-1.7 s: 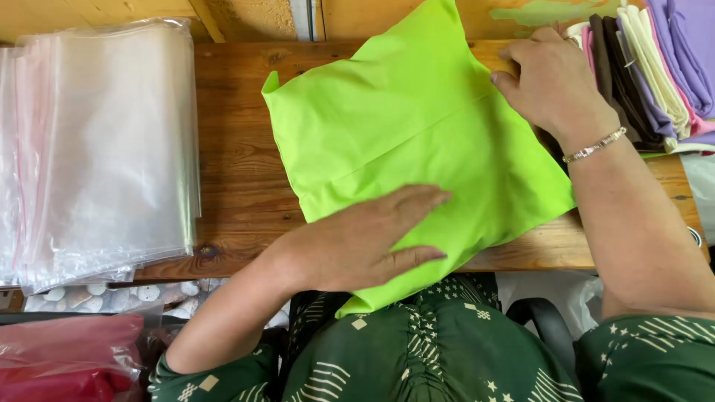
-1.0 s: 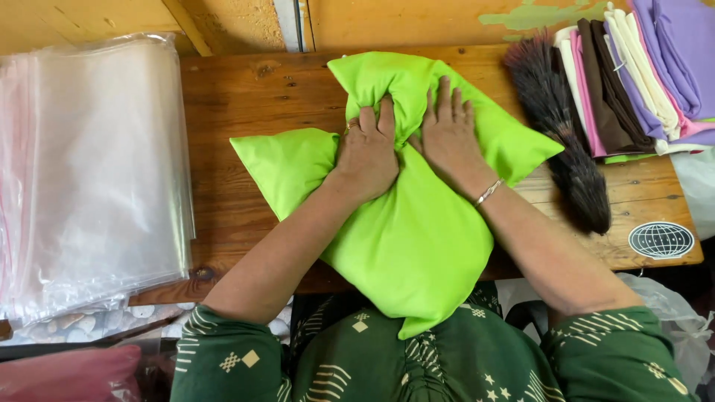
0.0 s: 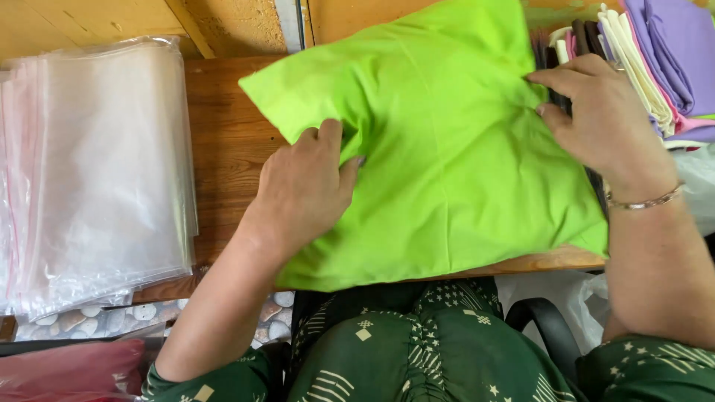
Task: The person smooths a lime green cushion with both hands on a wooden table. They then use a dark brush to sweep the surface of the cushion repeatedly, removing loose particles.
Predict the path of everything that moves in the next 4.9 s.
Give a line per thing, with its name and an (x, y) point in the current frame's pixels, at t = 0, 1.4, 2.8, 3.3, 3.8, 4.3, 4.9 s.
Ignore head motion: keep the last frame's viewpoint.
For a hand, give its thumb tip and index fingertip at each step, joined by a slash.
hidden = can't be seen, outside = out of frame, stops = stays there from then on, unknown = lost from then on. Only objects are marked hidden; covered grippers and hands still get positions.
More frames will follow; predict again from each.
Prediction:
lime green cushion: (430, 151) (409, 167) (414, 169) (414, 169) (413, 166) (395, 155) (438, 176)
left hand: (357, 159)/(331, 147) (397, 123)/(372, 68) (403, 132)/(383, 116) (437, 188)/(423, 101) (437, 192)/(424, 103) (393, 153)/(352, 89) (418, 175)/(412, 140)
right hand: (545, 107)/(533, 73) (445, 179)/(462, 90) (471, 176)/(457, 152) (453, 199)/(419, 116) (461, 174)/(442, 142) (461, 191)/(497, 120) (454, 115)/(464, 74)

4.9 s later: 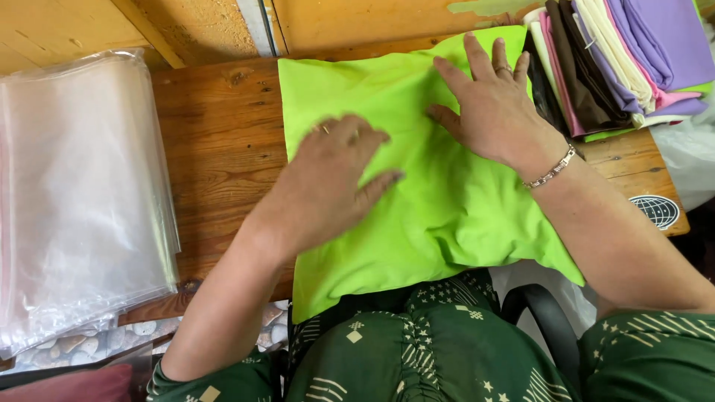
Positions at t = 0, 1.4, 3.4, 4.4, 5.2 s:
lime green cushion: (419, 173) (400, 176) (418, 152) (413, 178) (380, 171)
left hand: (395, 176)/(387, 140) (408, 161)/(370, 115) (392, 156)/(334, 142) (365, 198)/(340, 169) (330, 197)/(325, 167)
right hand: (432, 109)/(439, 65) (421, 82)/(439, 59) (446, 5)/outside (438, 210)/(406, 206) (430, 166)/(452, 114)

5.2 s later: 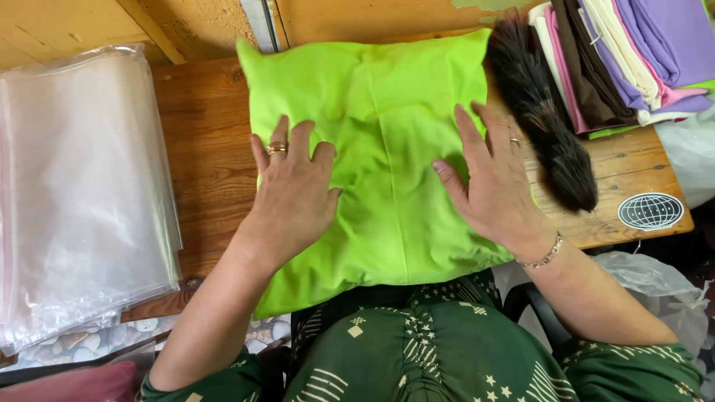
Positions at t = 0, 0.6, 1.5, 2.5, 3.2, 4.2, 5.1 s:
lime green cushion: (382, 168) (387, 159) (392, 161) (390, 150) (370, 170) (372, 182) (405, 168)
left hand: (332, 194)/(326, 163) (416, 163)/(400, 120) (424, 176)/(391, 121) (422, 213)/(418, 171) (419, 148)/(390, 99) (349, 130)/(332, 113) (379, 106)/(335, 75)
right hand: (432, 163)/(455, 110) (423, 229)/(417, 199) (434, 191)/(433, 144) (496, 186)/(537, 193) (378, 129)/(379, 103) (362, 121)/(349, 101) (484, 100)/(502, 64)

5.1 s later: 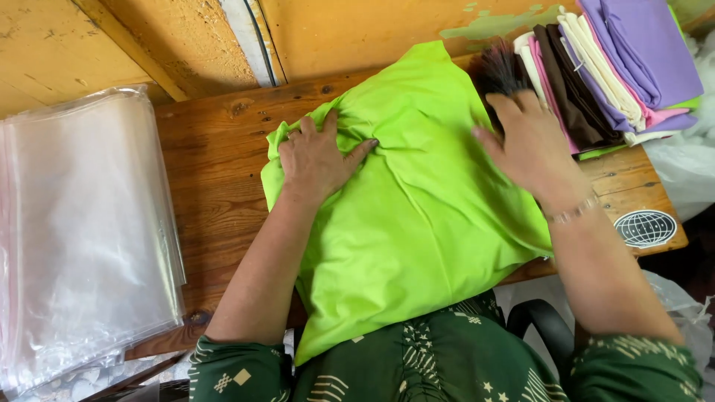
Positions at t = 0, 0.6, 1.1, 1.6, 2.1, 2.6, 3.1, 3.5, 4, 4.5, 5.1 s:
lime green cushion: (402, 195) (421, 167) (399, 197) (398, 186) (393, 173) (392, 166) (386, 147) (401, 204) (400, 203) (398, 205) (407, 180)
left hand: (375, 138)/(331, 109) (335, 196)/(320, 201) (385, 173)/(355, 131) (364, 155)/(352, 153) (437, 274)/(402, 178) (363, 211)/(334, 162) (393, 222)/(389, 161) (373, 207)/(356, 131) (387, 158)/(388, 119) (383, 228)/(364, 117) (386, 214)/(336, 196)
right hand: (476, 129)/(491, 94) (522, 92)/(536, 35) (422, 186)/(428, 150) (433, 134)/(442, 116) (475, 233)/(443, 161) (479, 214)/(480, 148) (437, 223)/(406, 146) (484, 204)/(461, 126) (430, 161)/(420, 125) (460, 220)/(429, 118) (480, 113)/(479, 72)

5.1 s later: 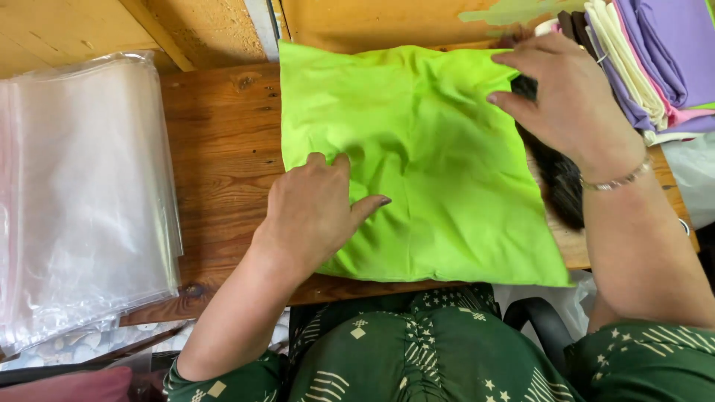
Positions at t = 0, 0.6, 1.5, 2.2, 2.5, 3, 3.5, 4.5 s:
lime green cushion: (411, 165) (414, 155) (394, 144) (400, 182) (398, 187) (395, 181) (373, 166) (388, 167)
left hand: (387, 199)/(338, 177) (401, 174)/(389, 128) (370, 206)/(402, 160) (414, 176)/(372, 86) (355, 143)/(345, 135) (377, 118)/(361, 117) (379, 174)/(332, 81) (365, 237)/(352, 110)
right hand: (493, 99)/(496, 55) (456, 191)/(432, 131) (451, 196)/(437, 174) (423, 159)/(431, 79) (440, 140)/(443, 115) (478, 229)/(471, 223) (446, 234)/(444, 131) (444, 218)/(434, 112)

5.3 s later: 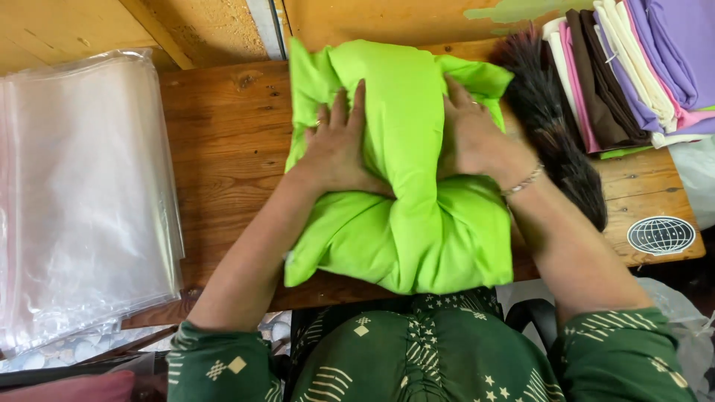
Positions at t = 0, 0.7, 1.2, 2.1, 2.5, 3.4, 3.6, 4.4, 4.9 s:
lime green cushion: (400, 168) (392, 166) (420, 156) (422, 175) (408, 165) (430, 178) (493, 103) (409, 125) (412, 185)
left hand: (395, 199)/(359, 80) (372, 153)/(321, 67) (383, 184)/(348, 130) (362, 186)/(325, 71) (395, 153)/(371, 114) (378, 113)/(368, 111) (337, 67)/(349, 46) (415, 212)/(376, 99) (350, 204)/(337, 130)
right hand: (437, 182)/(425, 82) (440, 262)/(452, 169) (547, 173)/(552, 96) (509, 209)/(503, 97) (469, 149)/(464, 76) (518, 173)/(542, 159) (636, 60)/(667, 87) (458, 198)/(472, 92) (514, 196)/(513, 159)

